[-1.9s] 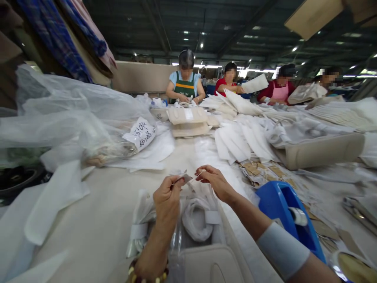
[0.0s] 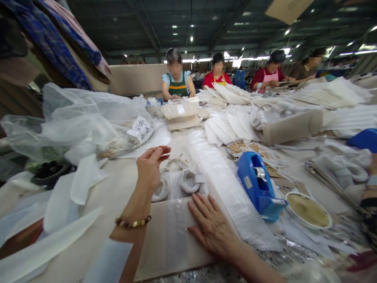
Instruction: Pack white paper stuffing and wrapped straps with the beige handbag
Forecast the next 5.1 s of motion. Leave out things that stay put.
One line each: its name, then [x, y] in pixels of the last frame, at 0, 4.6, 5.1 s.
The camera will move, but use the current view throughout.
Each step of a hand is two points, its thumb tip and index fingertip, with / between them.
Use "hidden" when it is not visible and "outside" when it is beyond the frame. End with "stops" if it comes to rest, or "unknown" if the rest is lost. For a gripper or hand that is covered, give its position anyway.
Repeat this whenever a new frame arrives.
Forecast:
beige handbag with wrapped straps: [174, 228] [183, 237] [201, 220]
left hand: [163, 148]/[167, 149] [262, 263]/[250, 246] [198, 222]/[215, 209]
right hand: [192, 226]/[188, 203] [278, 228]/[260, 214] unknown

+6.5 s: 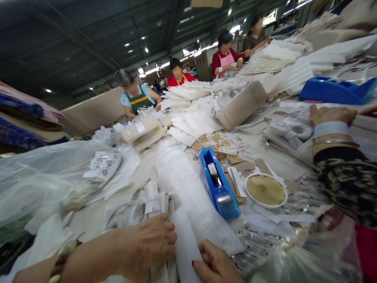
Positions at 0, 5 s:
beige handbag with wrapped straps: [141, 252] [159, 186]
left hand: [152, 268]/[160, 264] [183, 145]/[182, 144]
right hand: [194, 263]/[201, 264] [189, 123]/[188, 127]

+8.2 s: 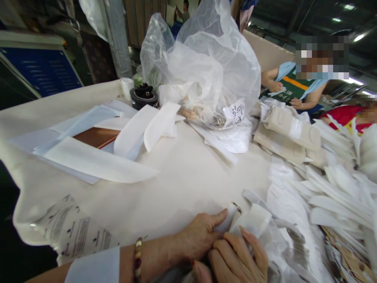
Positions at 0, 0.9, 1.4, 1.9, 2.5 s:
beige handbag with wrapped straps: [236, 263] [213, 279] outside outside outside
white paper stuffing strip: [227, 220] [183, 262] [194, 244] hidden hidden
left hand: [237, 230]/[238, 217] outside [189, 268]/[179, 269] [198, 273]/[181, 264] outside/[207, 281]
right hand: [207, 250]/[210, 258] [218, 234]/[216, 225] [213, 223]/[211, 228] [209, 221]/[213, 216] outside

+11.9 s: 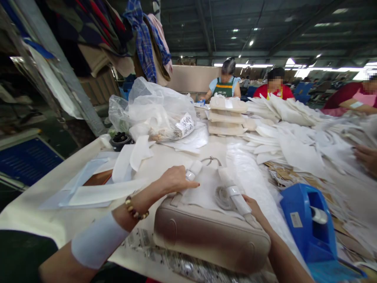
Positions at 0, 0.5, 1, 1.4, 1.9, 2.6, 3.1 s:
beige handbag with wrapped straps: [211, 230] [204, 229] [211, 230] [212, 232] [207, 228] [205, 222] [208, 223]
left hand: [193, 182]/[186, 176] [190, 186]/[191, 188] [192, 187]/[192, 187] [180, 191]/[182, 189] [177, 215]/[177, 198] [182, 209]/[184, 202] [181, 207]/[182, 201]
right hand: [234, 201]/[230, 199] [235, 199]/[234, 198] [229, 183]/[227, 192] [249, 195]/[242, 193] [251, 244]/[237, 213] [261, 221]/[249, 221] [252, 219]/[250, 221]

